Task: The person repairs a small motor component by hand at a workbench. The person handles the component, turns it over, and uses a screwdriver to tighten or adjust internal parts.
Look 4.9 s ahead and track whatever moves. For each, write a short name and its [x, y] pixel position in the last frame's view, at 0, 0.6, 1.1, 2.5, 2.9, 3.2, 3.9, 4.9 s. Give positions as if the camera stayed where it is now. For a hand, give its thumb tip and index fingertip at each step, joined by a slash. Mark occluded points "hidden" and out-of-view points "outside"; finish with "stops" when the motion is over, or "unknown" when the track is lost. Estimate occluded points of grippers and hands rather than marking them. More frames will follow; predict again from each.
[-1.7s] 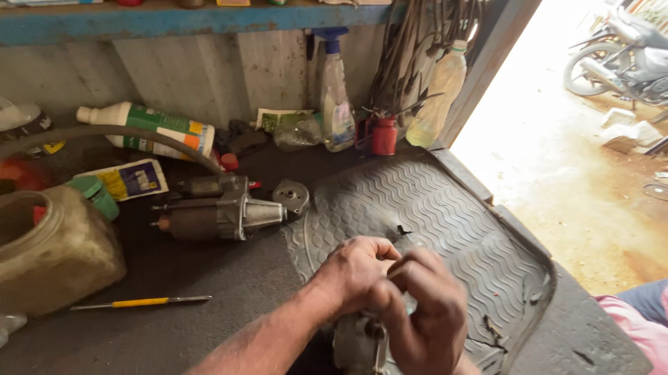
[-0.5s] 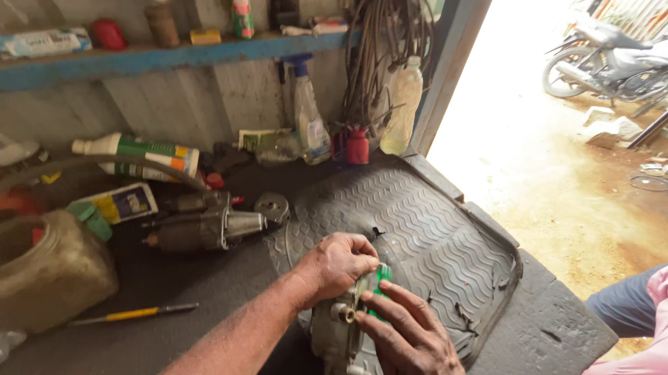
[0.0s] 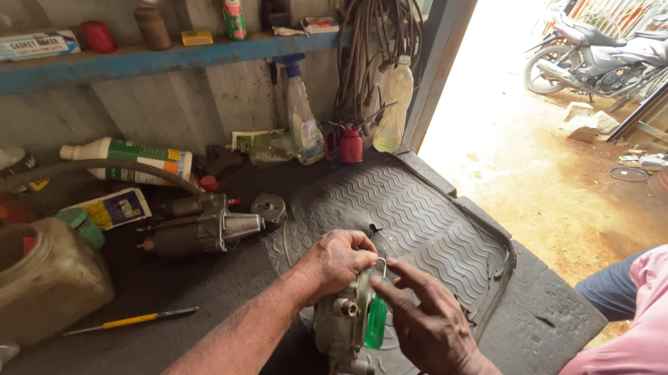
round gray metal motor component: [341, 318] [338, 319] [338, 315] [339, 314] [342, 314] [351, 315] [352, 305] [346, 312]
green-handled driver: [376, 318] [378, 285] [368, 284] [394, 235] [405, 230] [408, 201] [397, 305] [397, 305]
L-shaped metal hex key: [384, 269] [377, 266] [372, 257] [387, 233] [386, 236] [392, 230] [403, 219] [406, 236]
left hand: [374, 258]/[374, 261] [369, 259]/[370, 262] [361, 251]/[369, 261] [364, 250]/[368, 260] [375, 253]/[377, 261] [382, 260]/[382, 260] [380, 252]/[378, 257] [367, 247]/[374, 256]
right hand: [395, 304]/[376, 281] [393, 287]/[386, 266] [383, 281]/[381, 267] [378, 253]/[385, 239] [401, 234]/[399, 232] [419, 183]/[408, 192] [394, 226]/[402, 231] [404, 245]/[402, 238]

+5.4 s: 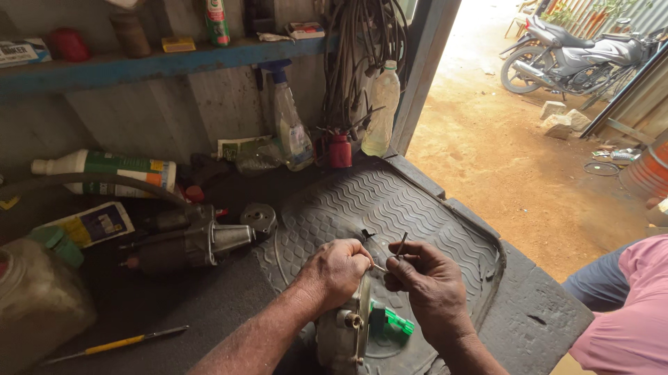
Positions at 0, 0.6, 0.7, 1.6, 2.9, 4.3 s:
round gray metal motor component: [341, 329] [344, 330] [344, 331] [348, 332] [359, 341] [361, 333]
green-handled driver: [394, 319] [394, 319] [394, 319] [394, 329] [413, 255] [431, 223]
L-shaped metal hex key: [400, 251] [394, 248] [394, 247] [394, 256] [401, 280] [414, 265]
left hand: [366, 260]/[367, 268] [367, 262]/[368, 270] [367, 262]/[369, 270] [374, 270]/[382, 271] [402, 284]/[399, 281] [395, 277]/[395, 277]
right hand: [392, 260]/[390, 249] [390, 260]/[385, 249] [391, 257]/[384, 247] [389, 332]/[381, 309] [408, 212]/[404, 214] [443, 160]/[426, 168]

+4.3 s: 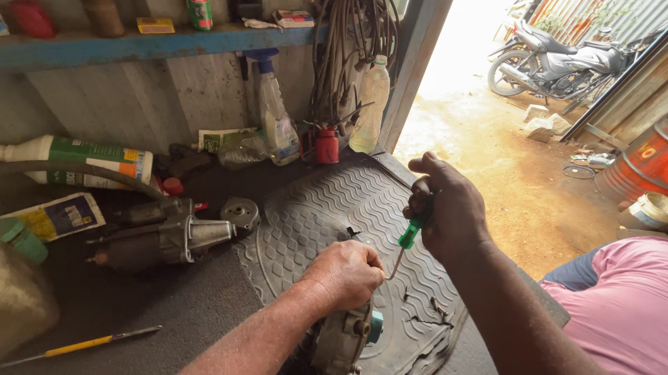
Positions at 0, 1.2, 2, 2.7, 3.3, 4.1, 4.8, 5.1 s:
round gray metal motor component: [342, 332] [333, 333] [325, 334] [326, 333] [325, 332] [329, 331] [332, 336] [340, 333]
green-handled driver: [415, 221] [373, 341] [382, 327] [382, 327] [382, 327] [382, 327] [373, 309] [424, 250]
L-shaped metal hex key: [398, 264] [382, 293] [367, 271] [369, 274] [385, 254] [378, 245] [385, 255] [393, 252]
left hand: [378, 276]/[378, 275] [370, 276]/[370, 273] [359, 272]/[357, 271] [361, 265]/[355, 268] [350, 263]/[352, 270] [355, 262]/[356, 268] [362, 273]/[365, 270] [368, 274]/[372, 271]
right hand: [430, 157]/[413, 165] outside [374, 290]/[375, 268] [375, 278]/[378, 276] [374, 265]/[374, 275] [368, 265]/[378, 277] [372, 320]/[369, 289] [411, 254]/[420, 221]

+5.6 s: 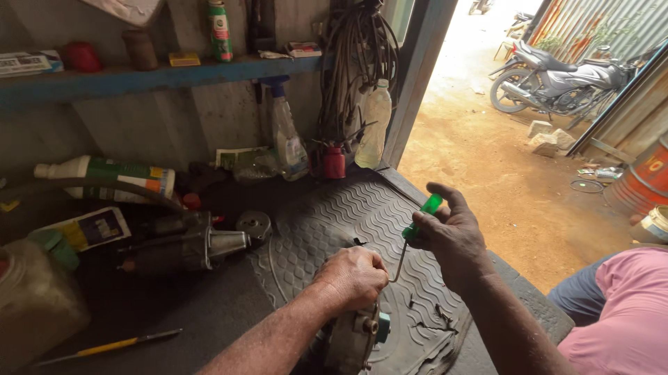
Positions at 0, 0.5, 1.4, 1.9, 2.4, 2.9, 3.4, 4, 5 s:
round gray metal motor component: [352, 335] [351, 339] [344, 336] [336, 323] [333, 328] [335, 331] [331, 334] [333, 333] [337, 328]
green-handled driver: [423, 216] [418, 220] [380, 347] [378, 333] [377, 335] [378, 329] [375, 327] [388, 322] [391, 285]
L-shaped metal hex key: [401, 261] [400, 264] [391, 297] [383, 286] [378, 284] stops
left hand: [377, 281]/[383, 280] [377, 283]/[383, 281] [381, 275]/[380, 275] [371, 271]/[376, 274] [367, 289]/[367, 270] [368, 302]/[367, 271] [357, 304]/[360, 271] [360, 303]/[358, 268] [352, 306]/[370, 275]
right hand: [418, 215]/[426, 190] [410, 219]/[414, 191] outside outside/[368, 366] [368, 369]/[383, 307] [370, 362]/[373, 302] [371, 355]/[372, 308] [388, 357]/[367, 303] [391, 281]/[388, 273]

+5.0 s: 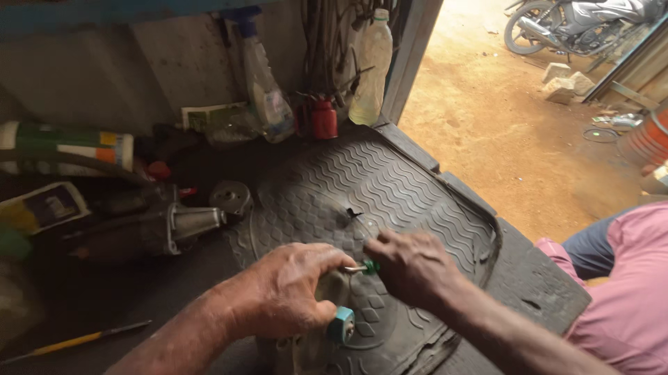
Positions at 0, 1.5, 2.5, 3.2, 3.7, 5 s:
round gray metal motor component: [308, 335] [315, 340] [307, 339] [311, 349] [308, 353] [299, 344]
green-handled driver: [376, 267] [376, 343] [369, 325] [372, 226] [369, 194] [373, 303]
L-shaped metal hex key: [355, 269] [374, 279] [359, 276] [364, 259] [362, 252] [361, 274]
left hand: [325, 310]/[349, 265] [361, 283]/[361, 260] [337, 290]/[350, 263] [334, 298]/[348, 270] stops
right hand: [376, 262]/[373, 253] [352, 362]/[379, 318] [367, 371]/[355, 326] [373, 234]/[368, 212] [368, 177]/[362, 146] [374, 322]/[365, 291]

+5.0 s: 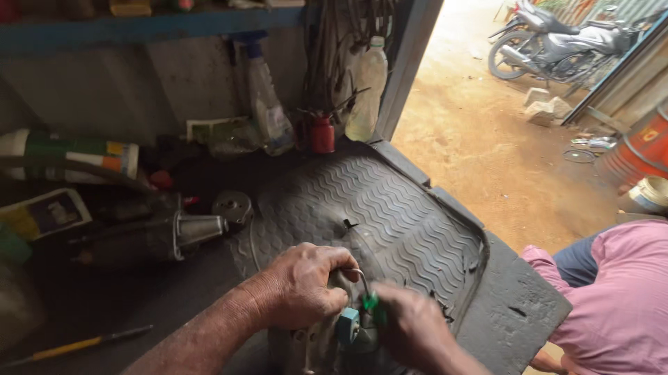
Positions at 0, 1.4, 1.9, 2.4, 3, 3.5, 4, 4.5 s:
round gray metal motor component: [308, 342] [314, 340] [312, 342] [299, 353] [294, 348] [305, 341] [316, 337] [298, 350]
green-handled driver: [374, 309] [368, 337] [372, 310] [360, 219] [338, 312] [367, 342] [371, 312] [349, 341]
L-shaped metal hex key: [364, 280] [368, 281] [348, 271] [354, 262] [348, 284] [357, 287] [349, 271] [324, 287]
left hand: [338, 297]/[351, 277] [347, 292]/[355, 268] [327, 292]/[332, 268] [324, 304]/[341, 285] [337, 305]/[343, 277] [335, 296]/[345, 273] [337, 292]/[339, 261] [332, 294]/[317, 265]
right hand: [374, 328]/[367, 298] [354, 368]/[388, 304] [375, 347]/[363, 306] [365, 208]/[363, 203] [320, 361]/[312, 351] [360, 363]/[374, 306] [357, 337]/[355, 307] [355, 367]/[342, 309]

